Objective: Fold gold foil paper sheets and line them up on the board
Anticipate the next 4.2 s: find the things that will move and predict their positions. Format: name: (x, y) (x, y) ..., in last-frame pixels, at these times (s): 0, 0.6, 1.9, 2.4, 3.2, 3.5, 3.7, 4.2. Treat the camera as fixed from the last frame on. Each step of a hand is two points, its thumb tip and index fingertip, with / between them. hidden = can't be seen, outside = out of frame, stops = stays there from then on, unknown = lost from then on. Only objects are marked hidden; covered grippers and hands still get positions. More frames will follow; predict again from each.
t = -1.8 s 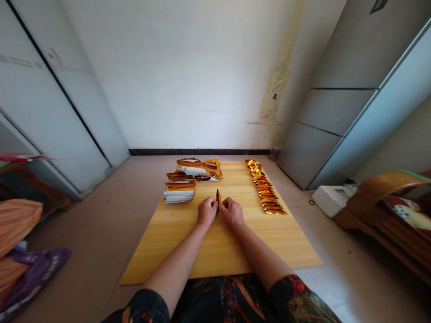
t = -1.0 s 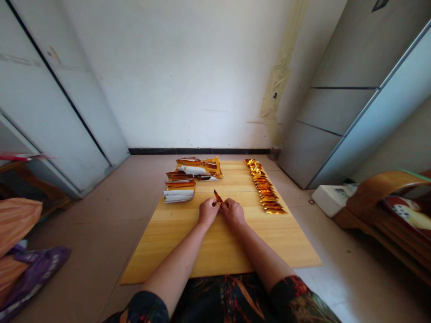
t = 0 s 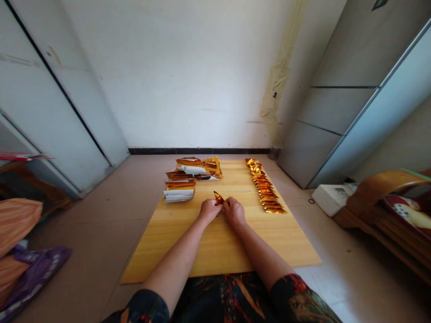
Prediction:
folded gold foil ingot: (219, 198) (227, 204) (280, 212) (279, 214) (274, 213) stops
left hand: (221, 205)/(220, 211) (222, 209)/(221, 210) (220, 209)/(222, 209) (220, 209)/(221, 209) (218, 209)/(221, 209) (217, 209)/(221, 210) (205, 197)/(209, 193) (186, 193)/(186, 199)
right hand: (226, 202)/(224, 205) (237, 200)/(235, 204) (287, 212)/(287, 215) (285, 217)/(284, 213) (280, 214)/(280, 215) (281, 218)/(279, 217) (263, 214)/(261, 217) (213, 208)/(213, 209)

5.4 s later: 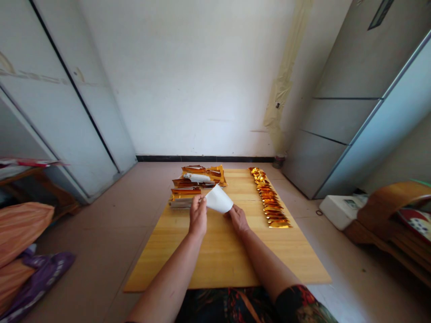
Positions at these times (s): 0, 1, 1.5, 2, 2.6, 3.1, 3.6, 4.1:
white-backed gold foil sheet: (219, 200) (228, 231) (227, 229) (225, 225) (226, 219) (224, 223) stops
left hand: (204, 198)/(205, 198) (218, 239)/(221, 235) (228, 251)/(229, 228) (227, 237)/(228, 229) (217, 220)/(219, 222) (217, 226)/(219, 211) (216, 231)/(220, 228) (215, 232)/(223, 232)
right hand: (228, 206)/(223, 211) (231, 217)/(231, 202) (227, 215)/(227, 209) (234, 240)/(228, 227) (233, 217)/(231, 216) (231, 219)/(230, 214) (231, 219)/(231, 221) (230, 219)/(230, 222)

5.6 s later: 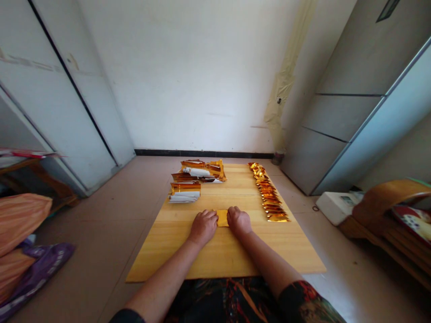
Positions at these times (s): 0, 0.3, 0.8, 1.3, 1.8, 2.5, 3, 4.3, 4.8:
white-backed gold foil sheet: (222, 218) (223, 215) (225, 208) stops
left hand: (216, 221)/(219, 220) (217, 216)/(219, 217) (221, 211)/(223, 210) (219, 211)/(224, 209) (220, 211)/(224, 207) (216, 213)/(224, 207) (216, 213)/(223, 207) (211, 212)/(219, 206) (218, 217)/(221, 210)
right hand: (230, 212)/(230, 215) (229, 211)/(230, 212) (232, 204)/(233, 206) (236, 204)/(231, 200) (230, 212)/(227, 211) (223, 215)/(226, 211) (239, 217)/(238, 215) unknown

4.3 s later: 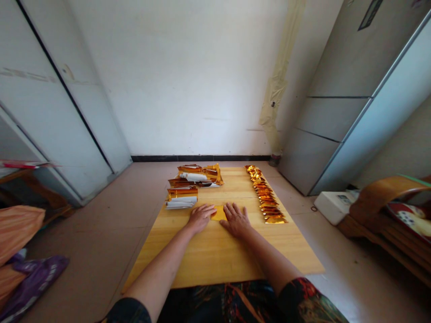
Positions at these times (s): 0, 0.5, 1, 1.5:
left hand: (209, 217)/(217, 211) (216, 222)/(218, 214) (215, 221)/(217, 217) (217, 215)/(220, 201)

